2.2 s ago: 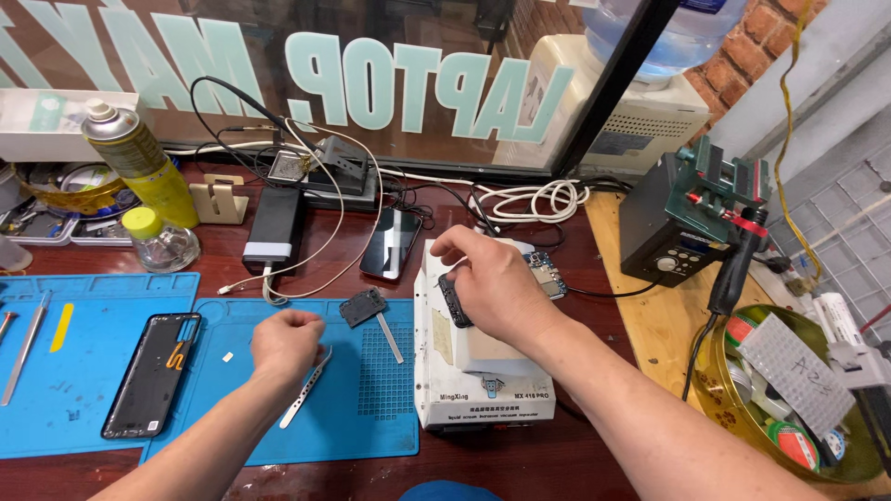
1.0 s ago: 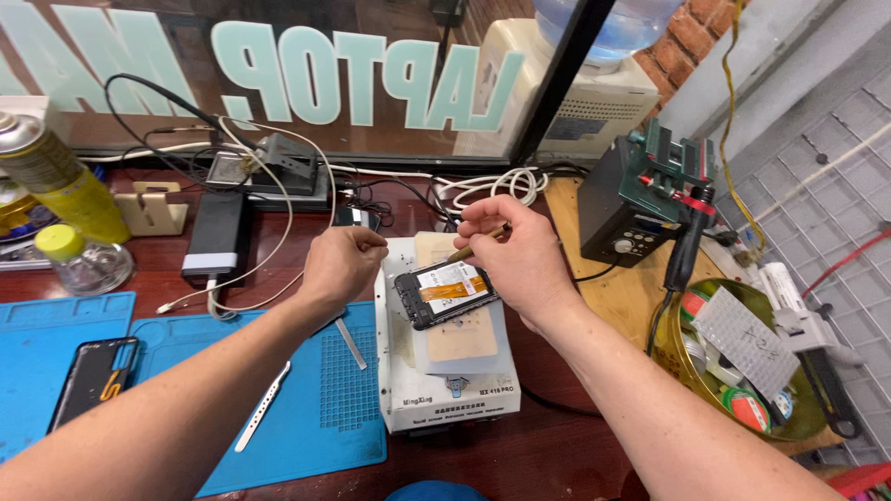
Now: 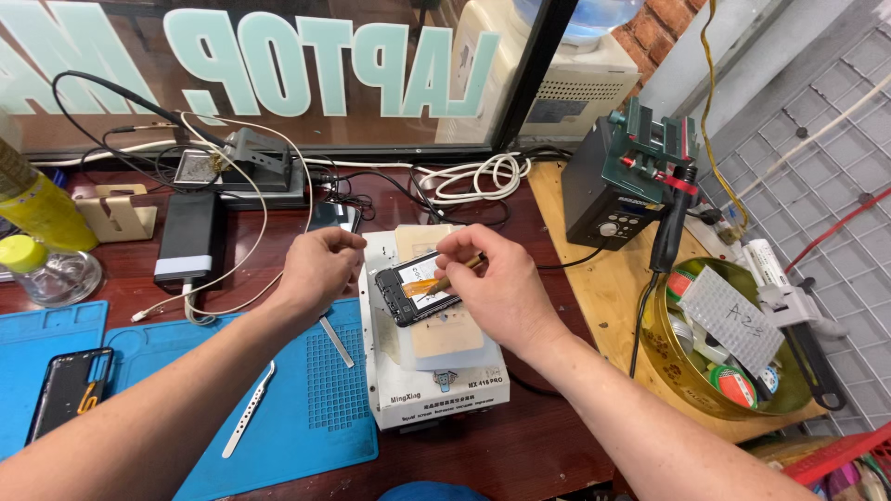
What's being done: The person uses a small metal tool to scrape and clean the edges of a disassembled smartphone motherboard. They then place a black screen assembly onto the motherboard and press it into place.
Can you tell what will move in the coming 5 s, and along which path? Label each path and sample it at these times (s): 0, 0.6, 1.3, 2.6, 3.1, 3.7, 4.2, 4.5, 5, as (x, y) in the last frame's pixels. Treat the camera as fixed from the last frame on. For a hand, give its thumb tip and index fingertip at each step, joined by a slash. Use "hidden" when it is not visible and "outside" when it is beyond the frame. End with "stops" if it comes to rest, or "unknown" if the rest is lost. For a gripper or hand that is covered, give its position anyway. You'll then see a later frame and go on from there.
gold precision screwdriver: (455, 274) (437, 293) (442, 290) hidden hidden (418, 283) (465, 258) (485, 260) (454, 285)
left hand: (358, 251)/(366, 248) (394, 315)/(376, 272) (397, 326)/(377, 271) (389, 323)/(390, 305) (394, 327)/(393, 312) (396, 321)/(390, 325) (372, 245)/(373, 242) (378, 255)/(381, 249) (367, 252)/(374, 246)
right hand: (450, 264)/(441, 252) (426, 285)/(418, 274) (427, 285)/(417, 275) (389, 304)/(364, 294) (402, 293)/(381, 278) (412, 277)/(403, 256) (464, 249)/(456, 228) (482, 252)/(477, 232) (454, 279)/(442, 262)

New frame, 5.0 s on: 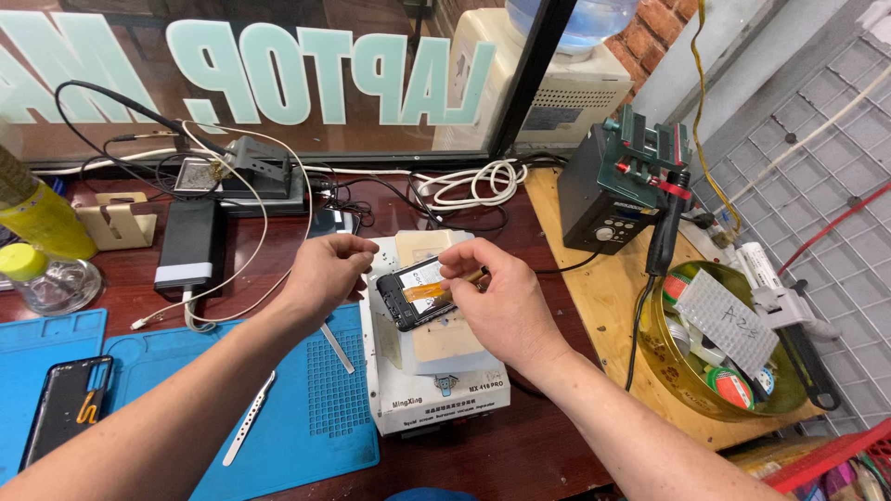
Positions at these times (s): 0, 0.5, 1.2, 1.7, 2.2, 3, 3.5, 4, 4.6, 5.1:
gold precision screwdriver: (457, 288) (453, 291) hidden hidden (425, 290) (438, 288) (443, 286) (441, 291) (422, 294) (422, 296)
left hand: (369, 256)/(376, 250) (406, 317)/(396, 292) (409, 323)/(383, 288) (408, 336)/(393, 313) (409, 337)/(397, 321) (404, 332)/(399, 312) (406, 333)/(399, 313) (407, 332)/(400, 313) (405, 331)/(407, 320) (411, 331)/(406, 320)
right hand: (456, 281)/(444, 265) (439, 290)/(433, 278) (406, 296)/(404, 290) (419, 297)/(391, 294) (431, 289)/(409, 278) (433, 290)/(424, 273) (435, 290)/(422, 274) (429, 289)/(421, 275) (419, 292)/(401, 280) (427, 295)/(400, 285)

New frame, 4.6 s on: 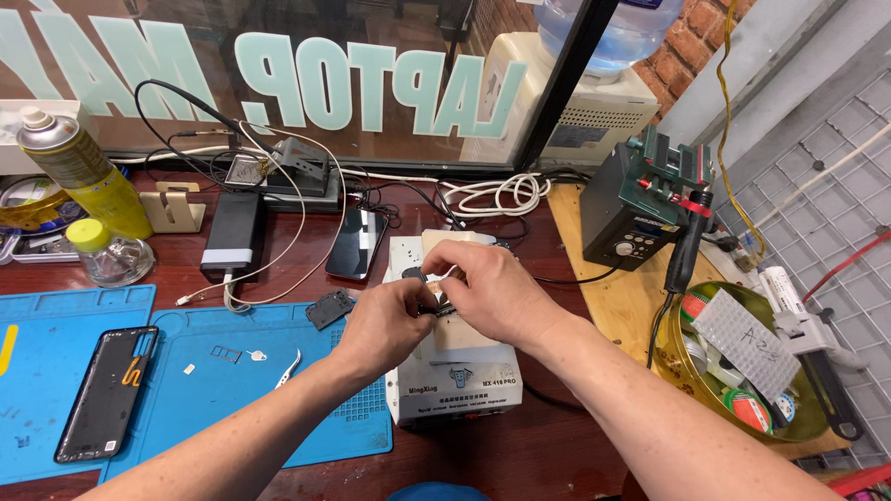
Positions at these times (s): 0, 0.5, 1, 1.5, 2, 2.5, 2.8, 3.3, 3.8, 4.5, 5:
gold precision screwdriver: (448, 283) (447, 285) (450, 284) (484, 263) (527, 286) (457, 255) (324, 254) (270, 322) (280, 321) (297, 320) (297, 320)
curved metal tweezers: (290, 370) (290, 370) (290, 370) (290, 370) (290, 370) (290, 370) (290, 370) (290, 370) (350, 297) (461, 311) (462, 315)
left hand: (428, 320)/(430, 310) (433, 321)/(429, 311) (434, 320)/(430, 311) (402, 266)/(401, 266) (409, 256)/(413, 245) (400, 237)/(410, 250) (308, 277)/(319, 288) (284, 360)/(260, 359) (355, 292)/(348, 299) (415, 302)/(408, 256) (428, 323)/(409, 258)
right hand: (446, 280)/(429, 269) (452, 284)/(427, 274) (453, 277)/(431, 263) (482, 251)/(476, 241) (526, 270)/(520, 256) (467, 240)/(462, 228) (378, 245)/(374, 219) (391, 281)/(379, 275) (453, 251)/(445, 246) (452, 320)/(452, 317) (453, 323)/(451, 317)

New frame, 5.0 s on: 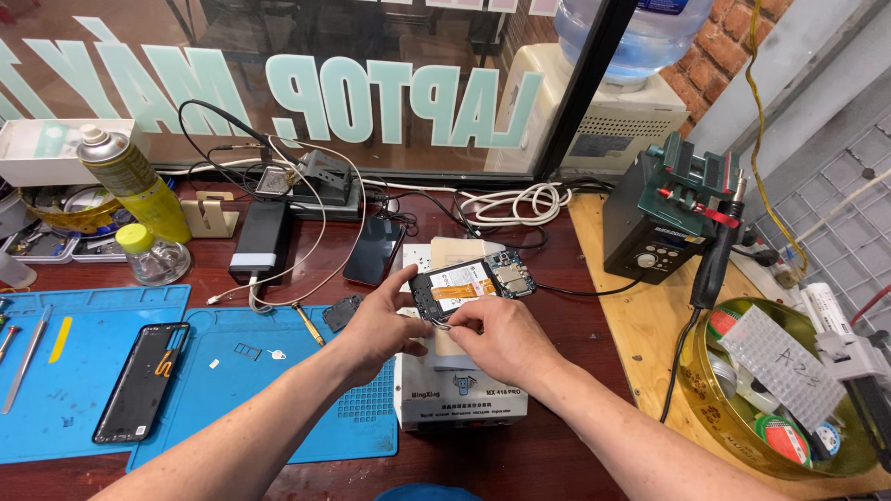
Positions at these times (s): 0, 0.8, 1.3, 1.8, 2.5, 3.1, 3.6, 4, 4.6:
curved metal tweezers: (443, 324) (451, 317) (439, 320) (437, 324) (432, 322) (425, 321) (428, 319) (427, 318) (431, 312)
left hand: (430, 332)/(415, 268) (431, 331)/(420, 271) (424, 332)/(418, 271) (424, 332)/(417, 271) (422, 327)/(416, 271) (417, 307)/(421, 274) (418, 310)/(421, 274) (419, 310)/(420, 273) (421, 303)/(421, 276)
right hand: (454, 332)/(454, 326) (456, 327)/(461, 325) (450, 325)/(448, 326) (450, 327)/(450, 329) (444, 324)/(446, 326) stops

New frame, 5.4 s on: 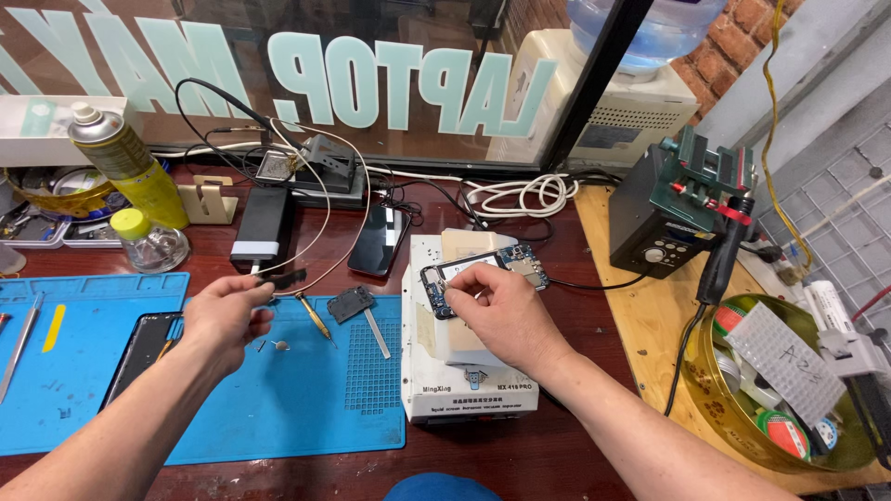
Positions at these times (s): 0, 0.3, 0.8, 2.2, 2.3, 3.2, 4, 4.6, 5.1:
curved metal tweezers: (447, 287) (435, 264) (414, 240) (519, 251) (524, 257) (473, 290) (447, 289) (510, 275) (558, 264)
small black phone speaker cover: (284, 280) (332, 280) (359, 261) (341, 304) stops
left hand: (272, 288)/(264, 285) (297, 295)/(301, 287) (343, 275)/(346, 264) (335, 304)/(333, 314) (363, 292)/(361, 299) (441, 320)/(424, 281) (432, 292)/(428, 296) (430, 294)/(429, 297) (460, 289)/(435, 247)
right hand: (449, 297)/(451, 299) (403, 262)/(408, 290) (379, 263)/(380, 254) (519, 251)/(503, 263) (524, 262)/(508, 272) (466, 301)/(465, 295) (451, 301)/(459, 301) (446, 309)/(447, 312) (538, 273)/(536, 264)

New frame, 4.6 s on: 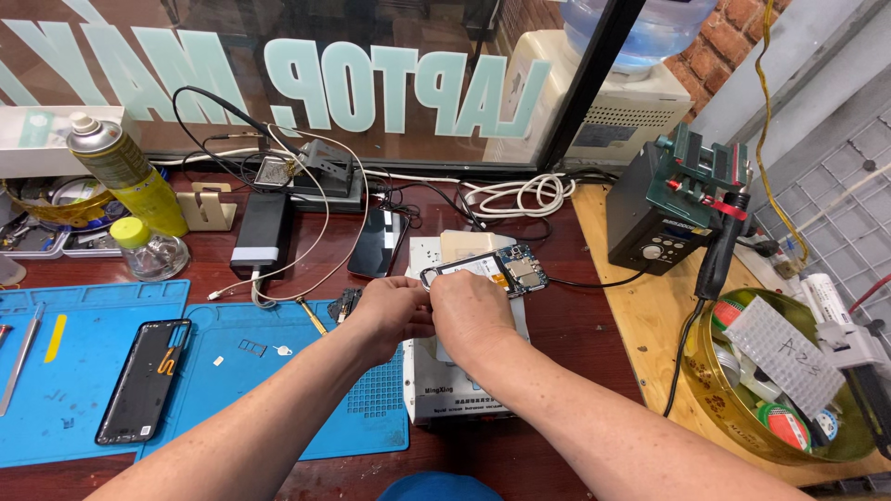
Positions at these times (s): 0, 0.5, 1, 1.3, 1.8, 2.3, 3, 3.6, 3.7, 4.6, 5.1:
curved metal tweezers: (512, 273) (559, 262) (550, 277) (549, 273) (510, 256) (497, 254) (447, 239) (281, 386) (284, 391) (295, 385) (271, 425)
left hand: (430, 294)/(430, 297) (460, 288)/(434, 247) (473, 307)/(455, 256) (473, 309)/(467, 272) (472, 312)/(469, 278) (471, 313)/(462, 281) (454, 276)/(451, 266) (278, 417)/(271, 404) (284, 413)/(276, 400) (303, 395)/(301, 391) (334, 330)/(322, 327)
right hand: (447, 308)/(448, 311) (537, 271)/(535, 262) (517, 278)/(520, 273) (520, 278)/(521, 270) (517, 266)/(498, 240) (506, 268)/(481, 247) (431, 242)/(429, 243) (349, 300)/(347, 286) (350, 298)/(349, 285) (333, 388)/(336, 377) (540, 229)/(538, 231)

